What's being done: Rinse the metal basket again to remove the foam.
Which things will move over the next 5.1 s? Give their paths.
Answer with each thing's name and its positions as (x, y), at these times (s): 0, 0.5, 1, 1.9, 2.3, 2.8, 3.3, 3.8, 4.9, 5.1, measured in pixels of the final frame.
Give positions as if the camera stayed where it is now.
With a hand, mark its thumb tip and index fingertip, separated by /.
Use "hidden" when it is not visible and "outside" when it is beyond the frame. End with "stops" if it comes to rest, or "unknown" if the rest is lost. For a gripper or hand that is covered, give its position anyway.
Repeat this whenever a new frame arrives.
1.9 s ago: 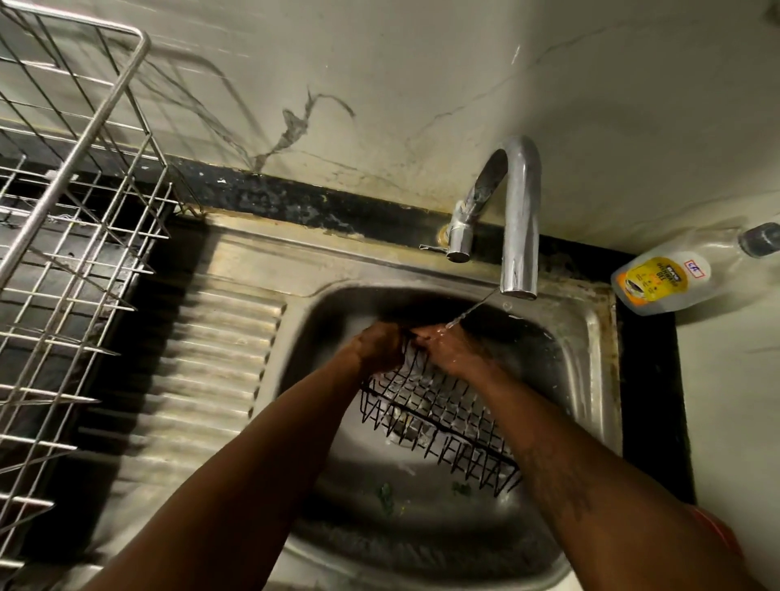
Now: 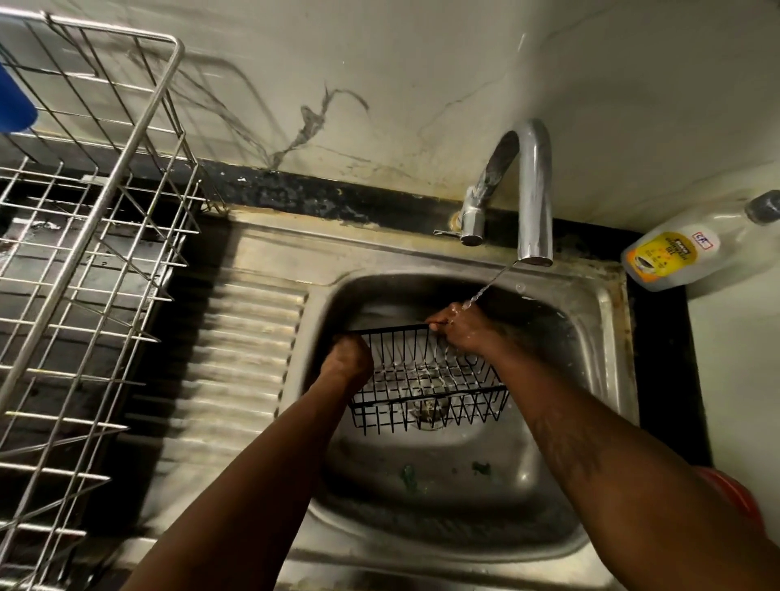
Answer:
black wire basket: (428, 378) (428, 374) (448, 366) (479, 383) (454, 375) (436, 383) (419, 381) (419, 394) (422, 399) (437, 405)
left hand: (363, 353)/(362, 353) (368, 340)/(366, 339) (388, 333)/(391, 339) (428, 342)/(417, 355) (391, 342)/(391, 345) (382, 346)/(378, 343) (396, 333)/(398, 328) (389, 360)/(389, 361) (414, 340)/(407, 339) (414, 344)/(409, 352)
right hand: (434, 327)/(430, 326) (454, 335)/(454, 334) (437, 341)/(433, 340) (422, 357)/(416, 351) (443, 355)/(434, 349) (428, 338)/(430, 337) (417, 325)/(408, 306) (436, 330)/(433, 334) (461, 330)/(445, 317) (452, 327)/(443, 321)

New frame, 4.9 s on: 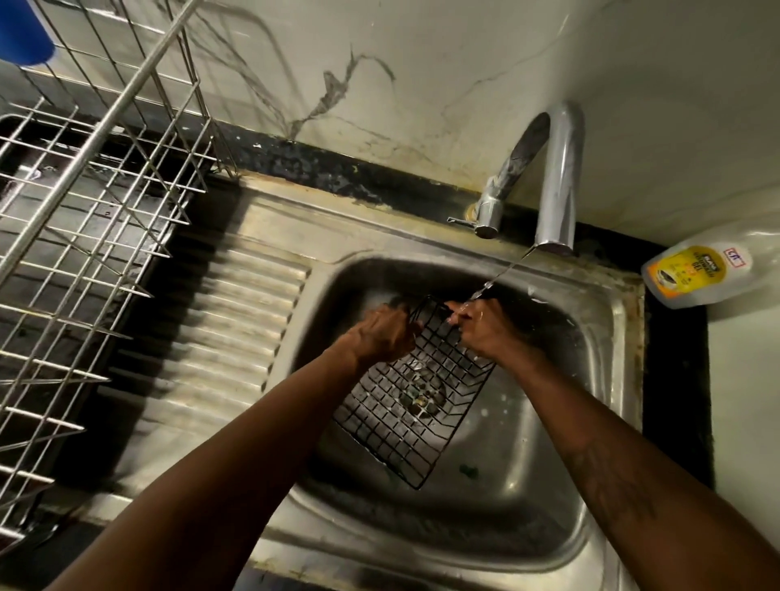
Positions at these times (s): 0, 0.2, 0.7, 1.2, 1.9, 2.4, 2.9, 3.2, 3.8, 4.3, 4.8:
black wire basket: (416, 392) (430, 401) (441, 410) (439, 396) (428, 387) (429, 385) (434, 385) (436, 391) (431, 391) (429, 393) (424, 387)
left hand: (414, 331)/(407, 329) (413, 336)/(407, 343) (412, 346)/(405, 353) (395, 333)/(389, 335) (392, 319)/(388, 320) (405, 316)/(397, 320) (391, 323)/(389, 324) (395, 325)/(391, 324) (386, 328)/(384, 329) (387, 328)/(386, 333) (387, 317)/(387, 321)
right hand: (464, 327)/(449, 312) (455, 323)/(447, 316) (424, 331)/(425, 334) (432, 319)/(437, 320) (430, 326)/(424, 316) (408, 300)/(408, 311) (443, 322)/(439, 312) (415, 337)/(415, 334) (456, 319)/(445, 306) (448, 311)/(449, 317) (421, 339)/(422, 329)

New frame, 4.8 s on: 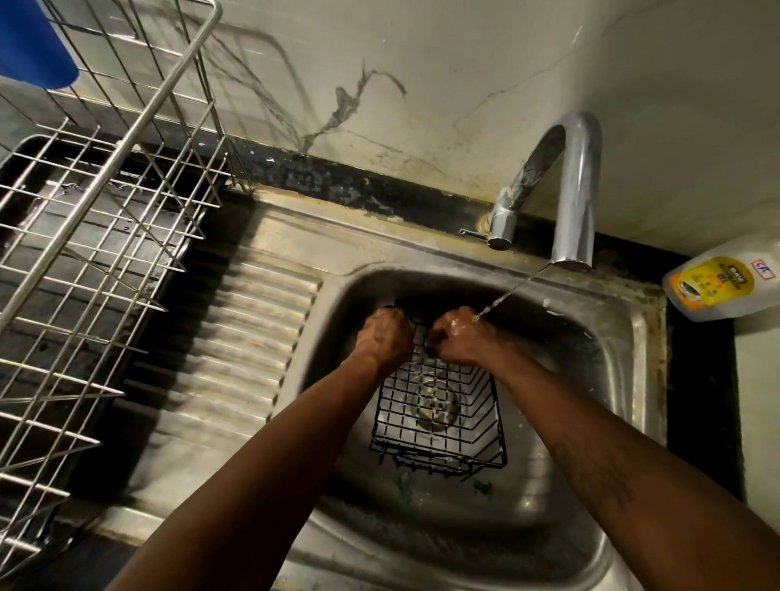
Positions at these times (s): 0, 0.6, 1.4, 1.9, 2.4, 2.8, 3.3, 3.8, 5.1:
black wire basket: (436, 400) (440, 396) (478, 400) (466, 392) (445, 385) (436, 377) (439, 383) (440, 385) (436, 378)
left hand: (399, 328)/(399, 333) (390, 341)/(387, 341) (422, 343)/(419, 348) (407, 347)/(406, 354) (378, 343)/(379, 350) (373, 351)/(373, 354) (373, 357)/(374, 359) (366, 352)/(369, 358) (362, 362)/(364, 363)
right hand: (433, 350)/(434, 341) (472, 335)/(465, 325) (431, 330)/(429, 332) (429, 337)/(427, 341) (478, 349)/(471, 340) (433, 332)/(430, 328) (467, 335)/(443, 322) (473, 337)/(457, 329) (458, 342)/(448, 332)

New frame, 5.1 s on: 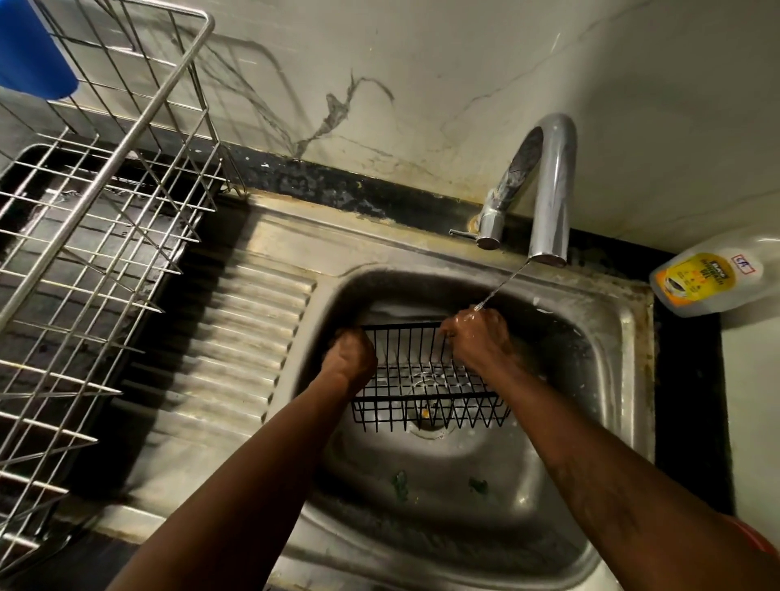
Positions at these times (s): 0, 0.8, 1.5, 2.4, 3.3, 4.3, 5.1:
black wire basket: (430, 377) (417, 405) (430, 420) (431, 397) (436, 400) (442, 360) (488, 366)
left hand: (357, 362)/(359, 364) (408, 349)/(407, 350) (414, 360)/(415, 368) (395, 335)/(395, 347) (436, 344)/(437, 318) (386, 297)/(382, 324) (425, 299)/(413, 330)
right hand: (451, 341)/(442, 332) (429, 319)/(435, 322) (446, 344)/(436, 332) (467, 328)/(458, 318) (437, 343)/(440, 335) (476, 329)/(472, 325) (436, 352)/(427, 352)

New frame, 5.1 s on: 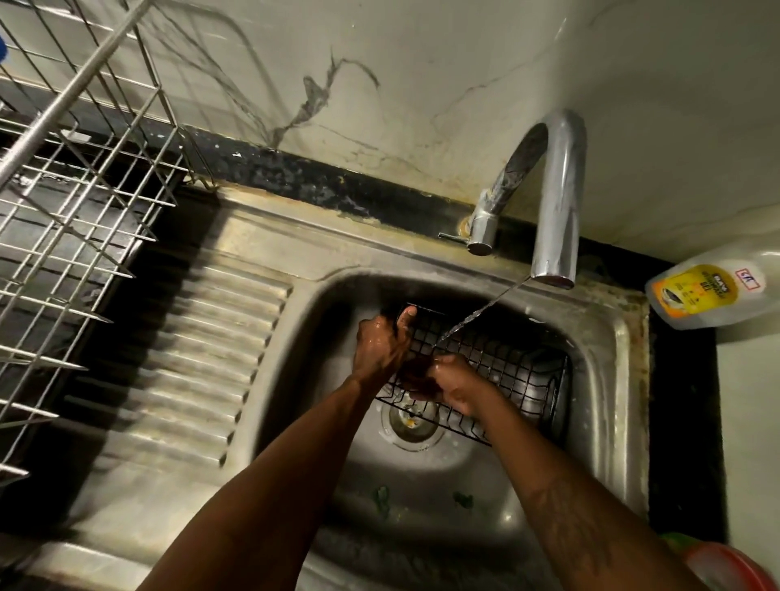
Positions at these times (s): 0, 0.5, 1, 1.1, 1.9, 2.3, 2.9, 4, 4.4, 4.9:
black wire basket: (475, 378) (451, 374) (427, 369) (427, 368) (423, 368) (422, 368) (424, 371) (423, 370) (421, 371) (434, 382)
left hand: (411, 305)/(398, 337) (392, 303)/(387, 324) (359, 300)/(362, 327) (359, 300)/(362, 326) (353, 305)/(358, 336) (355, 306)/(360, 340) stops
right hand: (421, 359)/(412, 359) (448, 347)/(440, 343) (419, 354)/(412, 354) (445, 333)/(433, 331) (445, 339)/(441, 350) (417, 390)/(429, 400) (392, 377)/(387, 372) (417, 353)/(405, 356) (421, 354)/(428, 344) (426, 404)/(418, 397)

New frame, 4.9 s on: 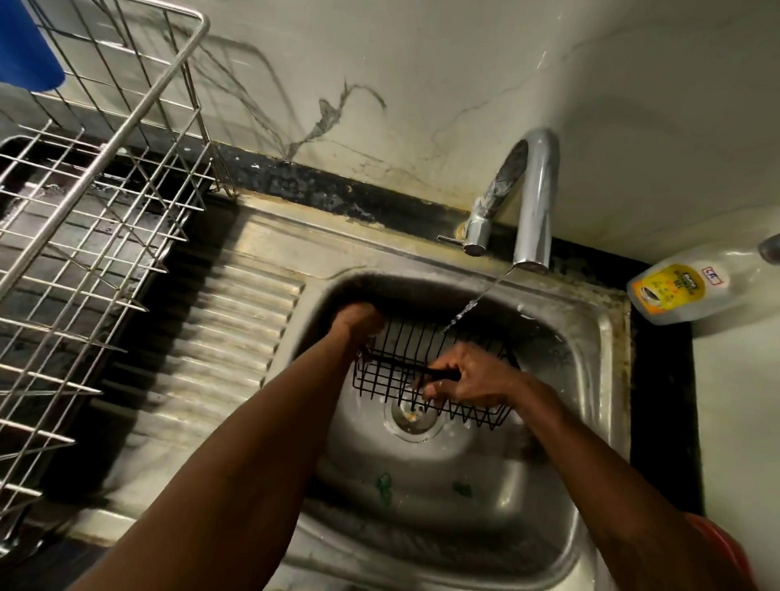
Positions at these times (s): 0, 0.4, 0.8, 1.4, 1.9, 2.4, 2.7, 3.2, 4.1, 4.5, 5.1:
black wire basket: (434, 373) (449, 351) (456, 351) (468, 359) (463, 355) (461, 357) (460, 359) (460, 362) (433, 337) (450, 336) (488, 340)
right hand: (426, 392)/(419, 387) (445, 325)/(446, 325) (398, 294)/(404, 316) (451, 307)/(454, 342) (473, 291)/(466, 310) (458, 288)/(460, 308) (461, 281)/(458, 310) (427, 337)/(436, 327) (458, 278)/(470, 315) (426, 281)/(455, 308) (458, 277)/(464, 286)

